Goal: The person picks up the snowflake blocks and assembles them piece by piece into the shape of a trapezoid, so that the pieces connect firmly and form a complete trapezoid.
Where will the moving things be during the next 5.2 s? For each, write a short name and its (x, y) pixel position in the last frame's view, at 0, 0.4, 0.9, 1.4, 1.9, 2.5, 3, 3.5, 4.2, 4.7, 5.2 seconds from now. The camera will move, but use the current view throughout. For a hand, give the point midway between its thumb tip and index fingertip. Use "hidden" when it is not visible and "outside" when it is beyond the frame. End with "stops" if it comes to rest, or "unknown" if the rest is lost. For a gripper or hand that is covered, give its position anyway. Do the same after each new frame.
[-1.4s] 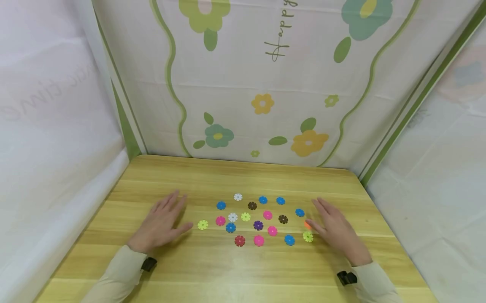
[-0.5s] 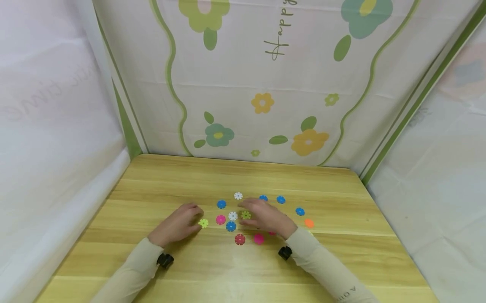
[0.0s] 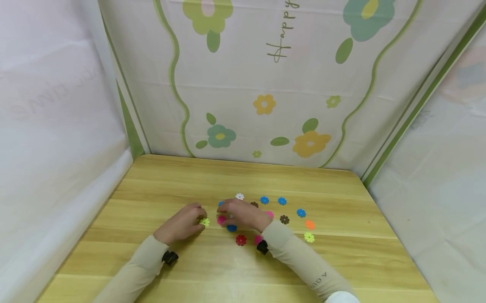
yellow snowflake block: (205, 222) (206, 222) (210, 222) (224, 222) (231, 222) (234, 223) (227, 223) (221, 221) (224, 222) stops
pink snowflake block: (222, 221) (221, 219) (228, 220) (238, 215) (240, 218) (240, 219) (234, 220) (228, 218) (232, 219) stops
red snowflake block: (241, 241) (241, 241) (241, 241) (241, 241) (241, 241) (241, 241) (241, 241) (240, 239) (243, 218) stops
left hand: (204, 227) (205, 226) (209, 224) (223, 220) (229, 221) (232, 221) (225, 222) (218, 220) (221, 221) stops
right hand: (219, 224) (219, 225) (227, 222) (239, 218) (239, 222) (241, 221) (239, 226) (238, 244) (245, 218) stops

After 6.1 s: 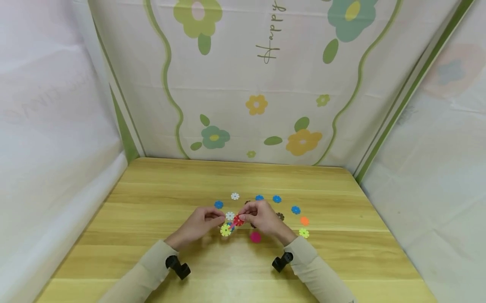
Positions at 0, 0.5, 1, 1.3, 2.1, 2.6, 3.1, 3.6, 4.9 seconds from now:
yellow snowflake block: (226, 230) (219, 239) (211, 238) (210, 239) (214, 238) (215, 238) (217, 237) (217, 241) (207, 235)
pink snowflake block: (232, 226) (226, 232) (217, 231) (215, 231) (218, 231) (219, 231) (221, 230) (222, 234) (211, 228)
red snowflake block: (238, 221) (231, 225) (222, 224) (220, 224) (224, 224) (226, 224) (227, 224) (227, 229) (217, 223)
blue snowflake block: (229, 226) (229, 226) (229, 226) (228, 225) (232, 214) (231, 216) (232, 217) (232, 221) (223, 214)
right hand: (238, 219) (229, 224) (230, 227) (227, 231) (233, 214) (232, 216) (232, 217) (233, 222) (227, 219)

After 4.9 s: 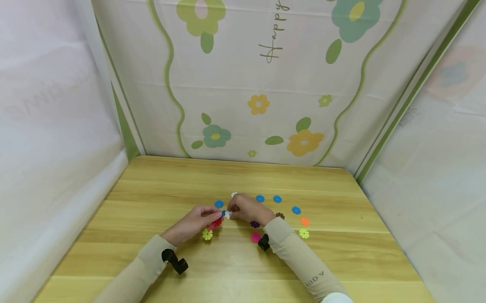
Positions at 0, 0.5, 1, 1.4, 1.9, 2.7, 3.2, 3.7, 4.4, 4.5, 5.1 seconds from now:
yellow snowflake block: (207, 234) (208, 234) (208, 234) (208, 233) (209, 234) (213, 237) (211, 238) (211, 248) stops
pink snowflake block: (212, 227) (214, 228) (214, 227) hidden hidden hidden hidden (217, 241) stops
red snowflake block: (217, 222) (219, 223) (219, 224) (218, 223) (219, 224) (224, 227) (223, 228) (221, 233) stops
blue snowflake block: (223, 214) (224, 214) (225, 214) hidden hidden (229, 218) (227, 222) (226, 225) (223, 225) stops
blue snowflake block: (219, 204) (219, 204) (219, 204) (219, 204) (219, 204) (219, 204) (219, 204) (219, 204) (217, 203) (217, 202) (229, 202)
left hand: (221, 217) (223, 216) (223, 216) (223, 216) (222, 216) (230, 221) (231, 221) (228, 220) (224, 219) (224, 218) (222, 216)
right hand: (227, 219) (232, 208) (229, 209) (228, 209) (228, 209) (231, 213) (232, 216) (227, 215) (216, 207) (216, 207) (228, 202)

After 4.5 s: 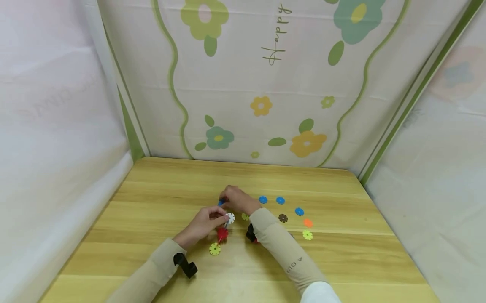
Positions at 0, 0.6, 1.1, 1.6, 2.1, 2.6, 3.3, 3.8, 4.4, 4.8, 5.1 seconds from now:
blue snowflake block: (221, 204) (233, 203) (232, 207) (231, 211) (233, 214) (232, 212) (230, 210) (231, 211) (237, 213) stops
left hand: (228, 219) (226, 217) (226, 216) (227, 220) (229, 222) (227, 220) (226, 216) (228, 216) (235, 216) (237, 218) (238, 218)
right hand: (220, 208) (231, 203) (232, 207) (231, 211) (232, 215) (234, 212) (244, 220) (249, 219) (245, 209) stops

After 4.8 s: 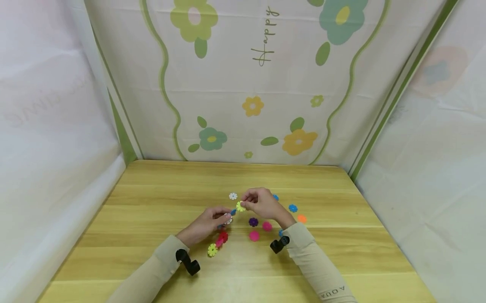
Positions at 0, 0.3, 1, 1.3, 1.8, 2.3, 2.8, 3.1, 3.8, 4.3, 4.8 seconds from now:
yellow snowflake block: (213, 250) (213, 250) (213, 250) (213, 250) (212, 249) (211, 238) (215, 233) (215, 232) (215, 232) (214, 228) (213, 240)
pink snowflake block: (219, 243) (219, 243) (219, 243) (219, 243) (219, 242) (218, 232) (220, 227) (221, 228) (220, 227) (220, 225) (218, 234)
red snowflake block: (223, 237) (223, 237) (223, 237) (223, 237) (224, 236) (225, 228) (227, 223) (227, 223) (227, 223) (227, 220) (224, 229)
blue snowflake block: (221, 226) (222, 227) (227, 226) (229, 226) (233, 226) (234, 221) (235, 220) (234, 220) (233, 218) (233, 217) (230, 224)
white snowflake block: (229, 220) (229, 219) (232, 217) (235, 218) (240, 221) (240, 218) (241, 215) (240, 215) (239, 215) (239, 212) (237, 219)
blue snowflake block: (233, 212) (234, 212) (237, 212) (241, 213) (245, 217) (246, 213) (247, 212) (246, 213) (245, 212) (245, 210) (242, 216)
yellow snowflake block: (241, 206) (241, 208) (242, 210) (246, 209) (251, 213) (253, 210) (254, 209) (252, 209) (252, 207) (252, 206) (248, 210)
left hand: (232, 216) (233, 217) (237, 216) (232, 216) (220, 239) (221, 229) (223, 225) (224, 225) (224, 224) (227, 214) (246, 213)
right hand: (240, 206) (240, 208) (241, 209) (245, 209) (250, 213) (252, 210) (254, 208) (252, 208) (252, 207) (252, 206) (247, 209)

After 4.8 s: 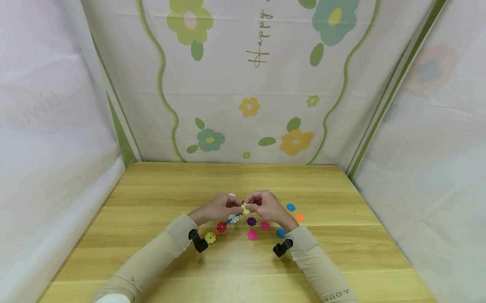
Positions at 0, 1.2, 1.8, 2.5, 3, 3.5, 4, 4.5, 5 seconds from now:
yellow snowflake block: (210, 238) (204, 232) (203, 234) (202, 232) (204, 237) (206, 244) stops
red snowflake block: (222, 227) (216, 223) (215, 224) (214, 224) (215, 226) (213, 230) stops
white snowflake block: (234, 218) (228, 215) (227, 216) stops
blue snowflake block: (239, 215) (234, 211) (233, 211) (231, 210) (232, 210) (228, 211) stops
yellow snowflake block: (245, 209) (240, 207) (239, 206) (238, 206) (238, 205) (236, 208) (232, 207) stops
purple snowflake block: (251, 221) (250, 220) (248, 204) (245, 201) (244, 201) (241, 201) (238, 199) stops
pink snowflake block: (252, 235) (252, 235) (252, 235) (252, 235) (252, 235) (252, 235) (252, 235) (250, 233) (247, 203)
left hand: (243, 211) (238, 208) (236, 208) (237, 208) (237, 207) (240, 203) (236, 201) stops
right hand: (244, 208) (250, 224) (249, 205) (245, 203) (244, 202) (244, 207) (251, 236) (251, 237) (250, 209)

